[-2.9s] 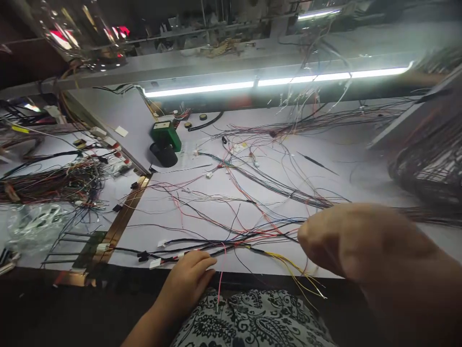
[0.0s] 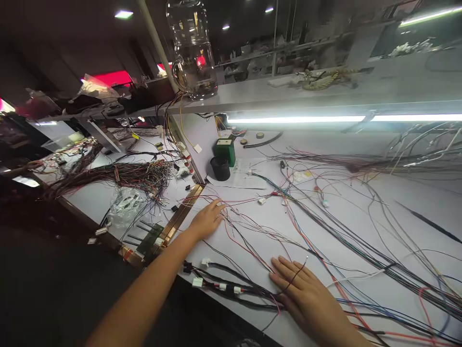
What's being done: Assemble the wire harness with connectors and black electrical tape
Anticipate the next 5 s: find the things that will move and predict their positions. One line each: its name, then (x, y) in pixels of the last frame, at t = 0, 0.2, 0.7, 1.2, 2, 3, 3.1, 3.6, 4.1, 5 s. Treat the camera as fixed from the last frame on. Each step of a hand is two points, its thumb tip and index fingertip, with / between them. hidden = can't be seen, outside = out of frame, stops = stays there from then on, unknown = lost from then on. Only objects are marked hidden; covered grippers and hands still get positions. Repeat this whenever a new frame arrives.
green, blue and black wire bundle with connector: (361, 253) (361, 253) (361, 253) (361, 253) (362, 246) (375, 218) (366, 222) (320, 249) (359, 248) (378, 251)
left hand: (220, 218)/(225, 206) (221, 204)/(224, 197) (240, 209)/(242, 201) (267, 188)/(264, 188) (280, 175)/(282, 185) (267, 186)/(269, 188) (269, 187)/(269, 188) (291, 207)/(299, 202) (292, 203)/(297, 202) (309, 190)/(315, 192)
right hand: (282, 295)/(269, 277) (283, 293)/(270, 275) (284, 291)/(269, 274) (284, 291)/(271, 270) (291, 207)/(283, 202) (379, 168)/(370, 177) (401, 172)/(386, 179) (354, 274)/(329, 250) (375, 269)/(365, 256) (308, 217)/(310, 199)

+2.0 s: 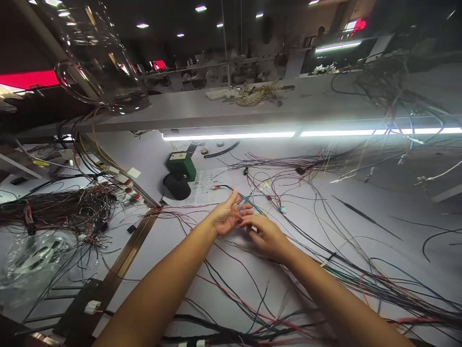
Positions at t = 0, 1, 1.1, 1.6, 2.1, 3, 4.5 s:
green, blue and black wire bundle with connector: (318, 251) (322, 223) (316, 229) (278, 279) (312, 260) (325, 258) (386, 244)
left hand: (237, 192)/(242, 201) (228, 203)/(230, 205) (230, 204)/(231, 205) (236, 251)/(250, 233) (242, 238)/(246, 238) (261, 213)/(268, 212) (221, 194)/(219, 190)
right hand: (252, 226)/(244, 222) (316, 181)/(311, 189) (333, 185)/(323, 192) (311, 315)/(285, 288) (330, 281)/(320, 268) (267, 236)/(268, 214) outside

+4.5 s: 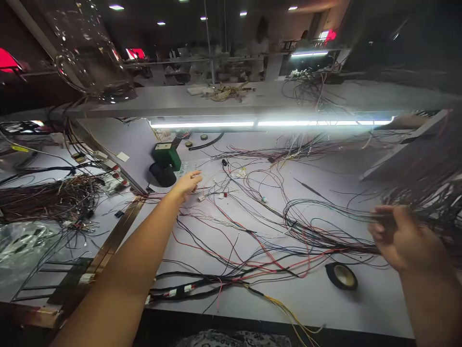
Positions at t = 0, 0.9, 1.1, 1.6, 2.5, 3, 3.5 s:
black-taped wire harness with white connectors: (220, 281) (227, 287) (236, 288) (229, 276) (229, 282) stops
green, blue and black wire bundle with connector: (318, 204) (281, 206) stops
left hand: (203, 178)/(202, 175) (248, 329)/(257, 313) (253, 322)/(255, 300) (218, 284)/(226, 274) (218, 284)/(223, 280) (209, 281)/(218, 282) (149, 256)/(163, 256)
right hand: (389, 198)/(373, 208) (283, 323)/(287, 328) (256, 311)/(262, 317) (241, 287)/(235, 276) (241, 284)/(236, 279) (241, 283)/(241, 285) (241, 286)/(241, 285)

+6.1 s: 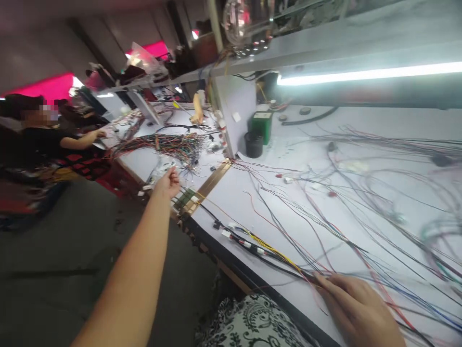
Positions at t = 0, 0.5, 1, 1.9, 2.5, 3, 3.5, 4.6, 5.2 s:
black-taped wire harness with white connectors: (300, 272) (304, 271) (306, 270) (299, 266) (301, 269) (295, 270) (302, 273) (294, 297) (289, 271)
left hand: (171, 168)/(173, 167) (170, 164)/(172, 165) (146, 174)/(148, 173) unknown
right hand: (323, 293)/(315, 276) (325, 286)/(319, 283) (332, 292)/(321, 273) (317, 256)/(312, 259) (311, 248)/(307, 262) (301, 271)/(289, 264) (332, 253)/(322, 245) (305, 267)/(305, 241) (303, 255)/(305, 231)

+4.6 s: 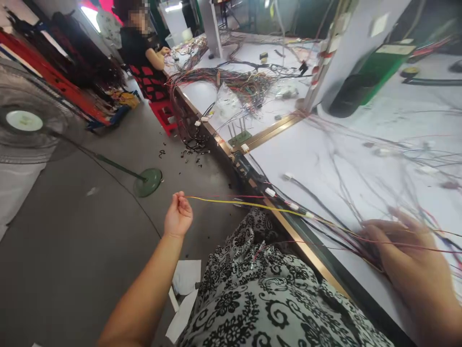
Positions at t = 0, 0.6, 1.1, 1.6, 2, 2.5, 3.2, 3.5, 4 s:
black-taped wire harness with white connectors: (354, 241) (343, 226) (356, 224) (369, 224) (391, 234) (391, 225) (374, 231) stops
left hand: (175, 197)/(176, 195) (262, 163)/(264, 146) (307, 196)/(321, 186) (349, 229)/(348, 231) (364, 225)/(394, 227) (375, 204)/(392, 211) (374, 240)/(379, 241) (368, 235)/(384, 231) (366, 234)/(376, 238)
right hand: (368, 228)/(380, 209) (373, 218)/(385, 200) (400, 217)/(399, 200) (400, 222)/(398, 198) (397, 223)/(393, 200) (397, 222)/(396, 200) (377, 243)/(376, 221) (377, 244)/(382, 216) (395, 267)/(375, 248)

